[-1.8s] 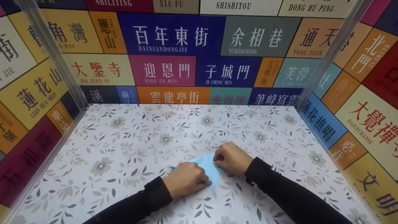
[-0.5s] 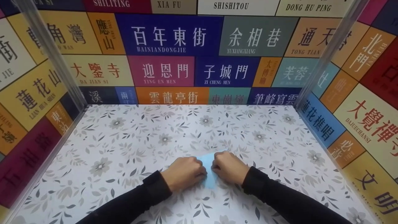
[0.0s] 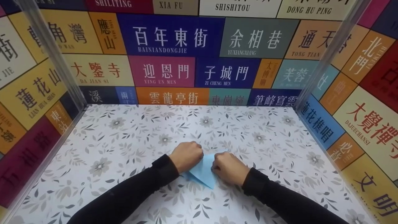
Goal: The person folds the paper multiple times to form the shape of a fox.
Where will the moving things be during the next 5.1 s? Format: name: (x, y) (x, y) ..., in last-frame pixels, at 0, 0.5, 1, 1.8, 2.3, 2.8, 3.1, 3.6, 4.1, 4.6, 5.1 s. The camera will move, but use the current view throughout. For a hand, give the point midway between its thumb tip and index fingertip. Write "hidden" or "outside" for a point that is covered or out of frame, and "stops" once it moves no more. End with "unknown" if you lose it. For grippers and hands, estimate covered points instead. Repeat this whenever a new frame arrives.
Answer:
left hand: (202, 153) (203, 153) (201, 154) (197, 155) (194, 157) (191, 158) (190, 159) (186, 161) (181, 161) (179, 162) (176, 163)

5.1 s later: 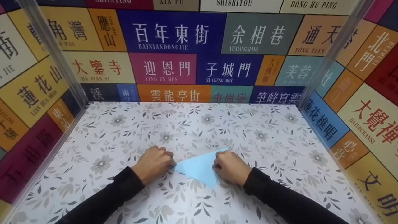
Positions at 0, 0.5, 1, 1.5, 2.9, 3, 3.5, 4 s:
left hand: (177, 161) (172, 162) (169, 163) (168, 163) (201, 169) stops

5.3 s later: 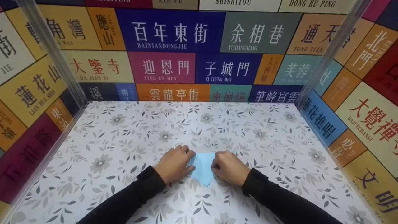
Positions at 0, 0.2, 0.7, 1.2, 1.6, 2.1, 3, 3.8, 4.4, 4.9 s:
light blue folded paper: (203, 167) (203, 166) (203, 167) (202, 159) (201, 148) (199, 143) (198, 142) (198, 145) (195, 145) (193, 144)
left hand: (198, 158) (198, 156) (197, 152) (193, 146) (193, 139) (195, 135) (199, 134) (202, 133) (201, 134) (196, 135)
right hand: (217, 166) (217, 165) (217, 166) (218, 154) (217, 138) (211, 136) (207, 135) (205, 134) (204, 134) (207, 136)

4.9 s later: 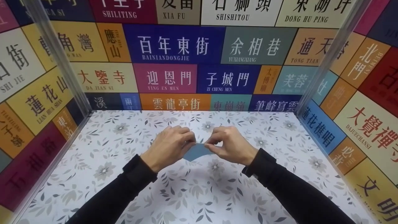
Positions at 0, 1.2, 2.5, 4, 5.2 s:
light blue folded paper: (196, 151) (189, 149) (187, 143) (199, 149) (202, 148)
left hand: (199, 142) (188, 139) (184, 135) (202, 138) (194, 139)
right hand: (209, 143) (220, 142) (221, 133) (207, 139) (214, 139)

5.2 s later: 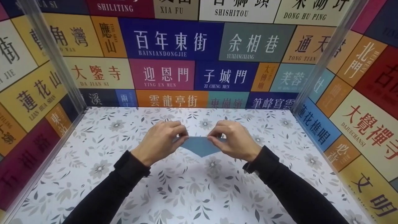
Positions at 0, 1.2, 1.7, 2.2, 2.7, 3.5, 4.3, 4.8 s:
light blue folded paper: (200, 145) (213, 143) (209, 146) (205, 152) (203, 159) (199, 167) (200, 177) (201, 178)
left hand: (192, 136) (166, 130) (172, 131) (186, 138) (193, 146) (188, 152) (187, 161) (189, 165)
right hand: (212, 136) (230, 135) (225, 137) (220, 142) (217, 147) (218, 150) (220, 164) (220, 166)

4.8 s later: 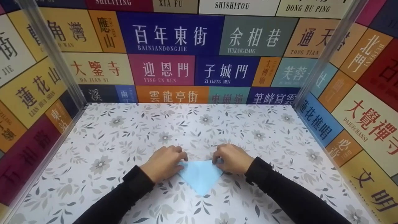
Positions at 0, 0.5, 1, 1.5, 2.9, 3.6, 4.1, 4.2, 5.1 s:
left hand: (190, 161) (196, 173) (196, 174) (197, 175) (197, 175) (197, 174) stops
right hand: (220, 161) (222, 162) (216, 167) (210, 180) (208, 186) (207, 181) (210, 182) (209, 182) (208, 174)

